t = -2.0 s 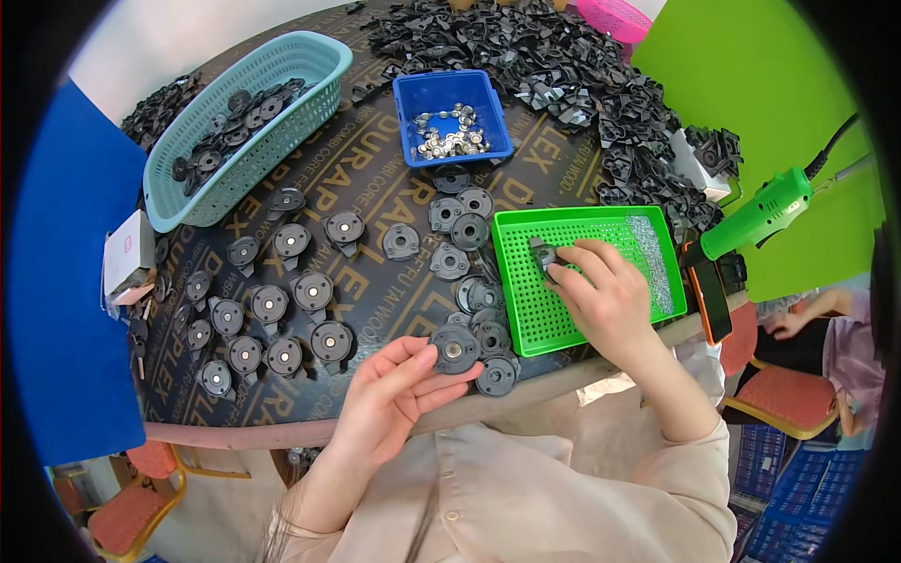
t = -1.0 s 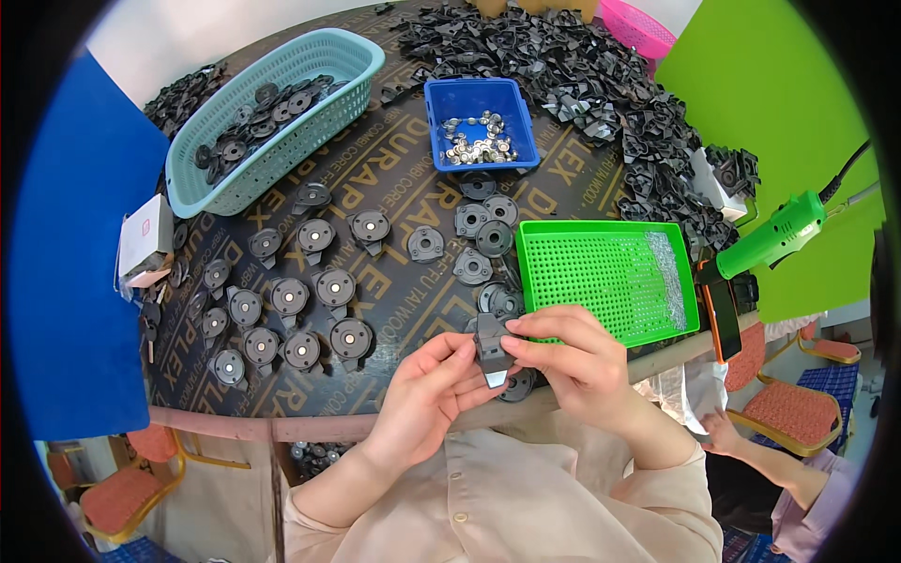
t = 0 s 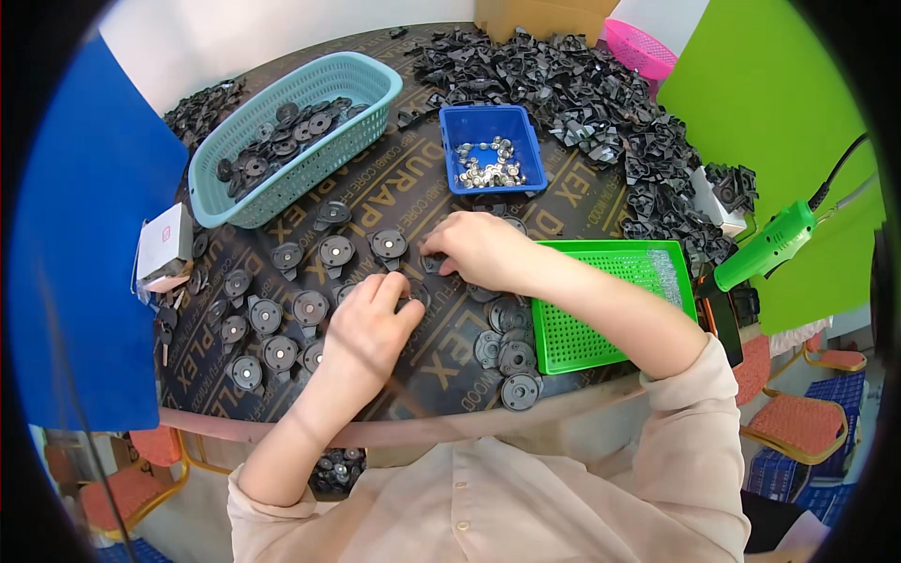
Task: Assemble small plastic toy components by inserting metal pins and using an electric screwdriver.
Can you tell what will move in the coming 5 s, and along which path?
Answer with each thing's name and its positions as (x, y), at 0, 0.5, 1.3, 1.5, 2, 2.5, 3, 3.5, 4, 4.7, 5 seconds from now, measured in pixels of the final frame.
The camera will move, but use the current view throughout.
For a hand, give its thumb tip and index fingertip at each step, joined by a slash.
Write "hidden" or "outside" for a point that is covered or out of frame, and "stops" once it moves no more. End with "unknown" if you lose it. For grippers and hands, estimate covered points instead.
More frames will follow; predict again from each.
black plastic disc: (434, 259) (423, 311) (464, 370) (470, 372) (477, 376) (475, 365) (487, 348) (483, 356) (470, 360) (489, 355) (484, 355)
silver metal pin: hidden hidden hidden hidden (486, 161) (500, 148) (494, 233) (483, 355) (472, 359) (490, 355) hidden
black plastic clip: hidden hidden hidden hidden hidden hidden hidden hidden (556, 204) (571, 207) (499, 350)
left hand: (404, 326)/(412, 312) (436, 331)/(426, 292) (441, 372)/(454, 365) (446, 376)/(461, 368) (454, 374)/(470, 376) (448, 364)/(465, 369) (458, 347)/(486, 347) (448, 354)/(477, 346) (443, 360)/(468, 356) (453, 355)/(482, 350) (456, 354)/(487, 350)
right hand: (449, 271)/(430, 251) (448, 285)/(435, 262) (489, 154)/(489, 148) (494, 156)/(491, 149) (491, 160)/(503, 151) (507, 150)/(511, 148) (503, 357)/(501, 346) (551, 208)/(546, 185) (575, 198)/(572, 180) (587, 219)/(579, 196) (549, 332)/(519, 313)

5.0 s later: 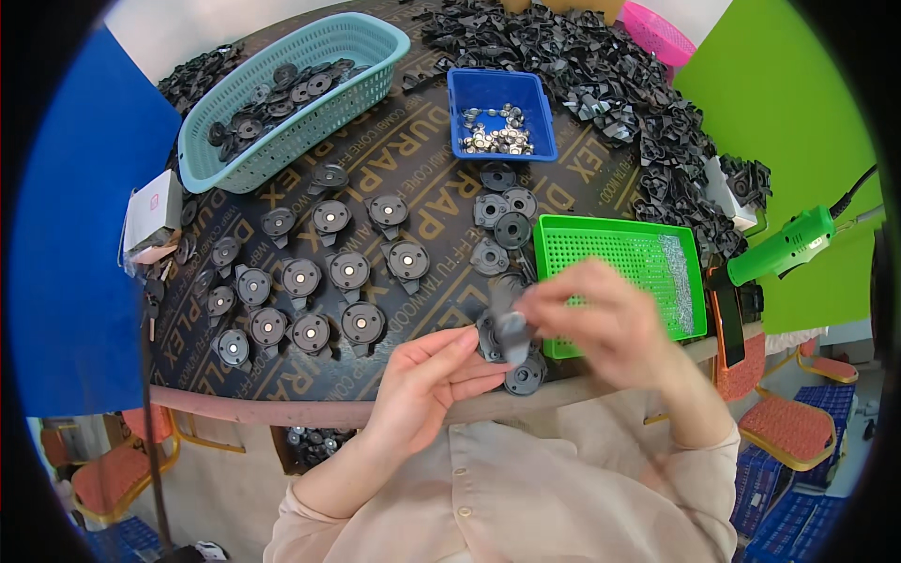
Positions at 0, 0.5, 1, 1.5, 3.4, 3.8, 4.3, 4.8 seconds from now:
black plastic disc: (494, 336) (493, 347) (432, 302) (426, 296) stops
black plastic clip: (510, 332) (502, 350) hidden hidden hidden hidden hidden hidden
black plastic disc: hidden hidden (499, 328) hidden (475, 339) (483, 331) (495, 325) (487, 345)
silver metal pin: hidden hidden hidden (489, 123) (476, 339) (482, 331) (496, 324) hidden
black plastic clip: hidden hidden hidden hidden (601, 162) (604, 172) (533, 299) (491, 342)
left hand: (463, 333)/(495, 330) (469, 341)/(496, 339) (422, 349)/(438, 317) (521, 342)/(508, 322) (441, 341)/(450, 340) (443, 337)/(457, 329) (457, 330)/(476, 321) (462, 333)/(479, 320)
right hand: (563, 315)/(535, 294) (539, 356)/(514, 331) (492, 141)/(483, 122) (490, 122)/(494, 118) (624, 190)/(605, 164) (613, 193)/(614, 167) (587, 286)/(551, 253) (533, 348)/(499, 326)

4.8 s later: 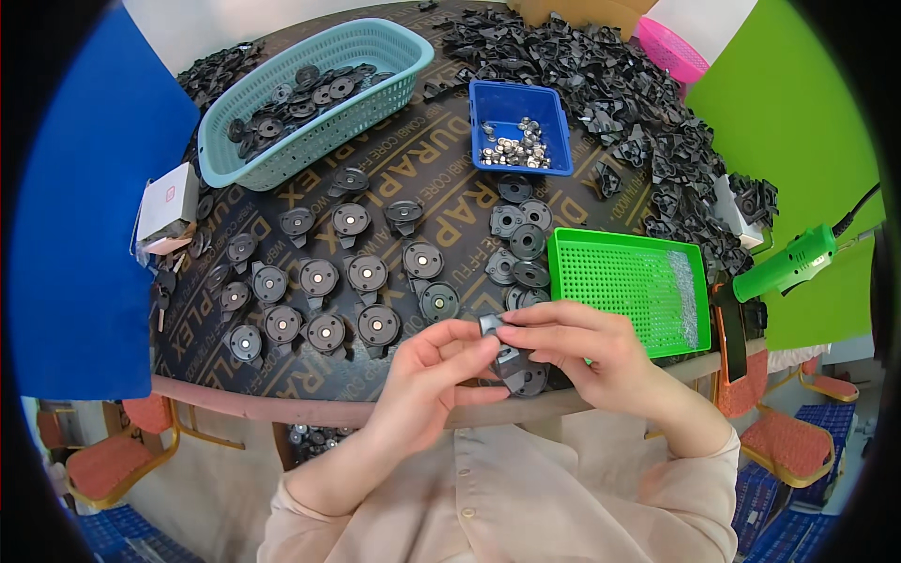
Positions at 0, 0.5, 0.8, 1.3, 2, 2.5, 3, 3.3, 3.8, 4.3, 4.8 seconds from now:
black plastic disc: (498, 349) (402, 170) stops
black plastic disc: hidden (518, 298) (518, 298) (523, 307) (519, 334) (512, 335) (513, 340) (520, 340) (524, 358) (521, 368) (421, 364)
silver metal pin: hidden hidden hidden (529, 132) (525, 333) (517, 335) (517, 340) (522, 340) hidden hidden hidden
black plastic clip: (607, 180) (607, 180) (607, 180) (607, 180) (607, 180) (618, 166) (601, 283) (593, 315) (534, 360) (531, 369) hidden
left hand: (474, 337)/(489, 326) (382, 182)/(398, 173) (405, 199)/(424, 184) (526, 327)/(523, 296) (497, 320)/(508, 318) (483, 333)/(495, 330) (485, 339)/(496, 335) (490, 341)/(502, 339) (504, 355)/(517, 352) (499, 360)/(515, 360) (409, 396)/(420, 380)
right hand: (541, 353)/(509, 331) (511, 154)/(499, 134) (503, 158)/(501, 146) (540, 141)/(540, 136) (529, 331)/(531, 315) (613, 174)/(612, 148) (608, 303)/(613, 262) (597, 336)/(601, 303) (552, 373)/(553, 344) (548, 379)/(547, 353) (573, 192)/(569, 166)

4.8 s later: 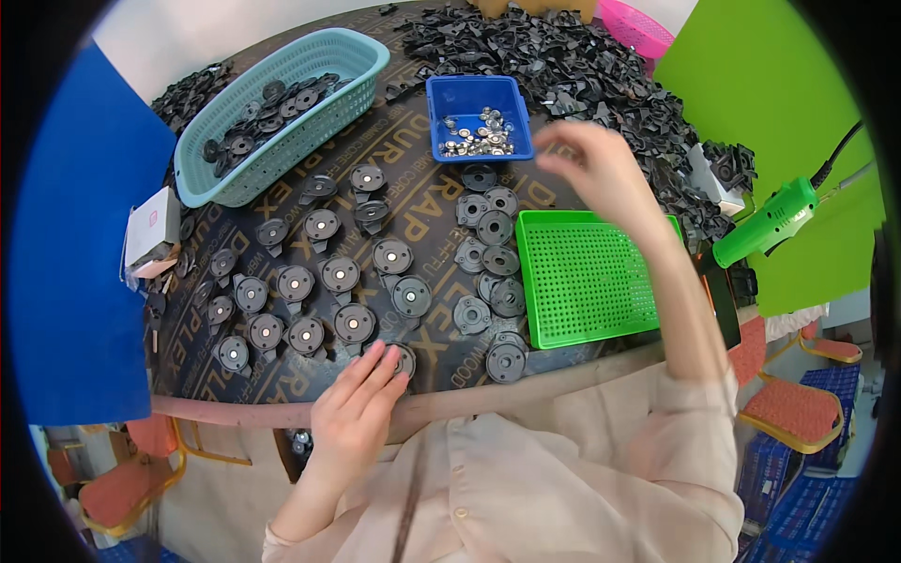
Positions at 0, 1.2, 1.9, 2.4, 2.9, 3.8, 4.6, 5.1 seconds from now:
black plastic disc: (505, 362) (470, 366) (475, 335) (480, 355) (466, 349) (490, 351) (493, 348) (421, 210)
silver metal pin: hidden (478, 141) (476, 335) (478, 356) (466, 349) (490, 353) hidden hidden
black plastic clip: hidden hidden hidden hidden (585, 121) (572, 272) (500, 352) (470, 298)
left hand: (390, 392)/(399, 376) (464, 371)/(463, 360) (443, 337)/(452, 310) (449, 346)/(471, 343) (438, 343)/(456, 325) (454, 351)/(471, 348) (467, 347)/(482, 346) (419, 227)/(429, 195)
right hand: (535, 174)/(529, 149) (488, 148)/(486, 145) (492, 359)/(489, 333) (499, 388)/(486, 351) (591, 132)/(584, 103) (586, 289)/(582, 258) (540, 360)/(517, 344) (488, 146)/(477, 118)

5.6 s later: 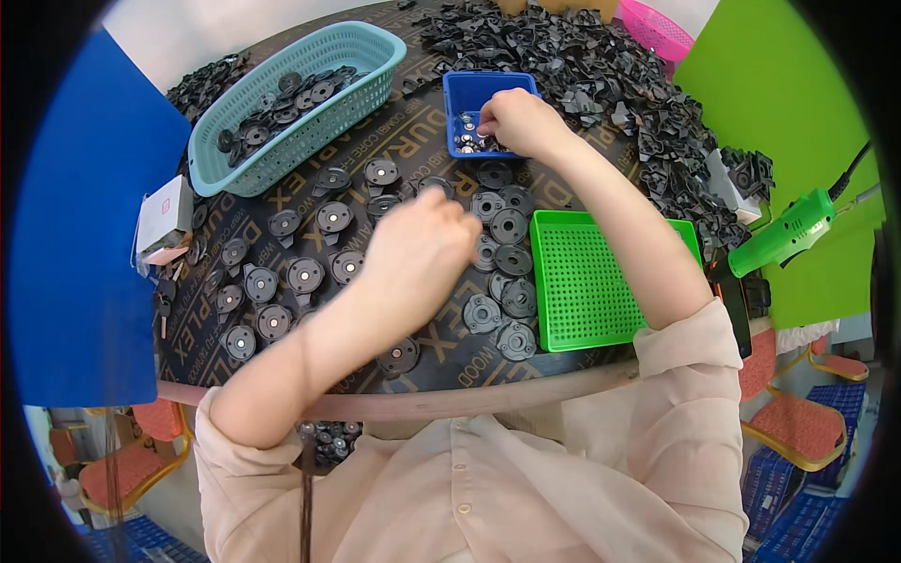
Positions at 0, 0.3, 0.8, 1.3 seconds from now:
black plastic clip: (448, 241) (431, 209) stops
black plastic disc: (481, 312) (475, 324) (463, 346) (488, 353)
silver metal pin: hidden (473, 128) (481, 210) (490, 353)
left hand: (463, 261)/(454, 244) (468, 346)/(478, 319) (451, 373)/(476, 337) (455, 351)/(472, 329)
right hand: (477, 132)/(483, 123) (474, 123)/(489, 119) (505, 256)/(503, 246) (509, 368)/(501, 349)

